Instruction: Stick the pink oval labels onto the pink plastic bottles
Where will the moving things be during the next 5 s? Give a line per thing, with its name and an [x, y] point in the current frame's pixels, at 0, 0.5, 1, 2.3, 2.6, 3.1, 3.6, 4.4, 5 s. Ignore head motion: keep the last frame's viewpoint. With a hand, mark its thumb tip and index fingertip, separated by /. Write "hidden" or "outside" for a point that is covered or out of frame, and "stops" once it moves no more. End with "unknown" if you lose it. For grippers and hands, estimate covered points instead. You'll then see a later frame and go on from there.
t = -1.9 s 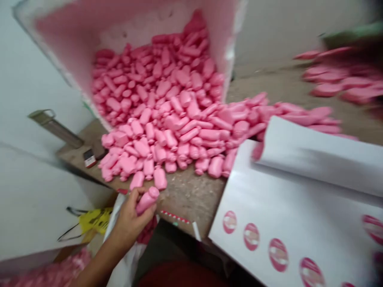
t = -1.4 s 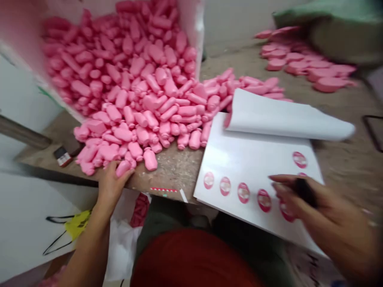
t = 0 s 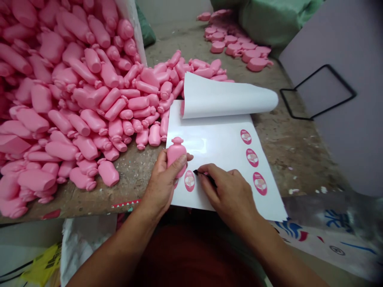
black pen-like tool: [206, 177] [208, 179] [205, 202] [226, 180] [223, 179] [224, 178] [222, 177] stops
pink plastic bottle: [177, 158] [174, 157] [172, 158] [197, 186] stops
pink oval label: [190, 181] [190, 181] [186, 184] [204, 187] [201, 185] [201, 184] [201, 183] [201, 185] [200, 187]
left hand: [186, 154]/[180, 152] [183, 153]/[177, 149] [180, 152]/[175, 148] [187, 164]/[203, 164] [189, 166]/[202, 164] [189, 166]/[201, 163] [190, 165]/[203, 165] [202, 178]/[207, 167] [208, 186]/[206, 163]
right hand: [203, 173]/[197, 174] [205, 178]/[197, 172] [194, 202]/[186, 186] [205, 180]/[206, 186] [204, 179]/[205, 187] [204, 179]/[206, 186] [204, 177]/[206, 184] stops

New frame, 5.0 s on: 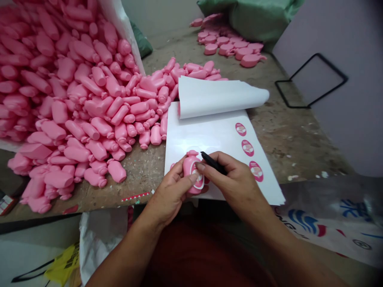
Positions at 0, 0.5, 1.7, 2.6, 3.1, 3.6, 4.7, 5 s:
black pen-like tool: [213, 163] [213, 165] [213, 163] [212, 170] [190, 169] [188, 169] [211, 161] [210, 164]
pink plastic bottle: [117, 171] [117, 171] [110, 174] [131, 160] [169, 143] [168, 143] [179, 165] [185, 171]
pink oval label: [173, 167] [173, 167] [173, 167] [173, 167] [173, 167] [173, 167] [192, 173] [189, 176]
left hand: [201, 172]/[201, 154] [210, 187]/[199, 157] [112, 180]/[113, 171] [142, 162]/[124, 150] [179, 140]/[175, 131] [180, 141]/[176, 134] [180, 152]/[183, 149] [172, 152]/[190, 153]
right hand: [197, 164]/[200, 170] [195, 167]/[200, 169] [202, 166]/[203, 164] [205, 167]/[201, 167] [185, 164]/[184, 168] [184, 164]/[183, 169] [192, 166]/[199, 162] [193, 165]/[202, 160]

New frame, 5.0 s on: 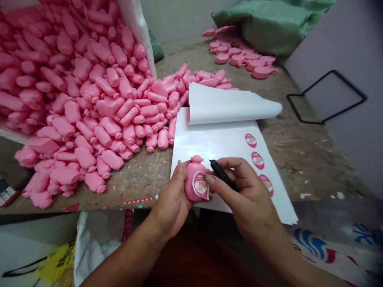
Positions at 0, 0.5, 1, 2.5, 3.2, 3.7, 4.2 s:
black pen-like tool: [223, 175] [225, 172] [224, 173] [227, 174] [231, 172] [237, 181] [242, 187]
pink plastic bottle: [196, 179] [198, 179] [198, 180] [198, 182] [192, 185] [92, 242] hidden
pink plastic bottle: [95, 183] [95, 183] [95, 183] [95, 183] [95, 183] [91, 184] [132, 167]
pink oval label: [201, 185] [203, 183] [204, 185] [201, 184] [193, 188] hidden hidden
left hand: [182, 157]/[200, 161] [187, 160]/[202, 161] [198, 166]/[203, 162] [218, 204]/[205, 163] [215, 203]/[201, 173] [83, 201]/[98, 185] [144, 167]/[135, 159]
right hand: [205, 173]/[213, 169] [207, 171]/[216, 166] [206, 170]/[214, 166] [210, 172]/[215, 172] [208, 171]/[213, 176] unknown

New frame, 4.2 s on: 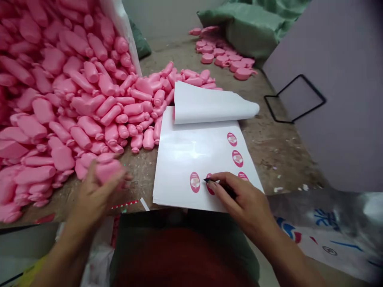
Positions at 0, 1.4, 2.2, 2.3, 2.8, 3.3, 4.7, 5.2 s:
black pen-like tool: [221, 186] [212, 181] [214, 186] [208, 199] [223, 182] [215, 182] [214, 180] [214, 179]
pink plastic bottle: [110, 171] [177, 168] [173, 166] [173, 166] [185, 180] [189, 187] stops
pink oval label: [195, 183] [195, 183] [195, 183] [193, 182] [200, 188] [195, 190] [193, 188] [192, 187]
left hand: [124, 171]/[115, 162] [188, 165]/[181, 156] [181, 160]/[177, 154] [180, 160]/[176, 154] [179, 159]/[189, 160] [178, 161]/[195, 165] [180, 167]/[195, 167] [182, 165]/[193, 165]
right hand: [211, 182]/[208, 181] [207, 176]/[204, 179] [203, 184]/[200, 175] [199, 198]/[194, 182] [200, 183]/[207, 181] [198, 180]/[207, 170] [196, 180]/[206, 169] [195, 179]/[204, 166]

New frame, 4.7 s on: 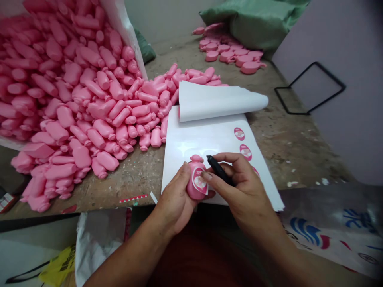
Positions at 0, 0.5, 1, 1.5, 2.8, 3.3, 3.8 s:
black pen-like tool: [220, 171] [219, 170] [216, 170] [216, 169] [221, 167] [241, 174] [259, 181]
pink plastic bottle: [197, 179] [196, 177] [194, 177] [196, 177] [184, 192] hidden hidden
pink oval label: [200, 181] [200, 180] [199, 181] [200, 180] [184, 195] hidden hidden
left hand: [187, 161]/[202, 161] [188, 159]/[200, 159] [197, 163]/[204, 163] [209, 181]/[200, 158] [193, 220]/[189, 177] [93, 178]/[103, 171] [115, 156]/[103, 156]
right hand: [202, 170]/[212, 161] [201, 170]/[210, 159] [200, 171]/[210, 161] [201, 169]/[208, 160] [205, 169]/[209, 169] unknown

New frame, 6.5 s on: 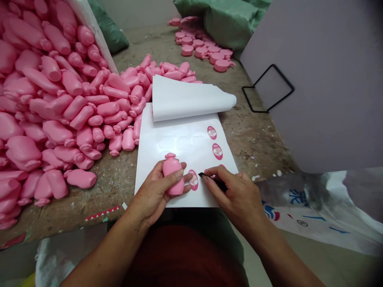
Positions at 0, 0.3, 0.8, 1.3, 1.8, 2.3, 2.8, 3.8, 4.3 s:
black pen-like tool: [214, 180] [214, 180] [212, 180] [212, 176] [210, 175] [209, 173] [208, 171] [208, 171] [212, 169]
right hand: [206, 176]/[204, 177] [206, 176]/[204, 177] [203, 175]/[202, 177] [203, 170]/[201, 173] [200, 170]/[198, 171] [201, 169]/[199, 170] [200, 167]/[198, 168] [199, 168]/[197, 170] [202, 167]/[198, 164]

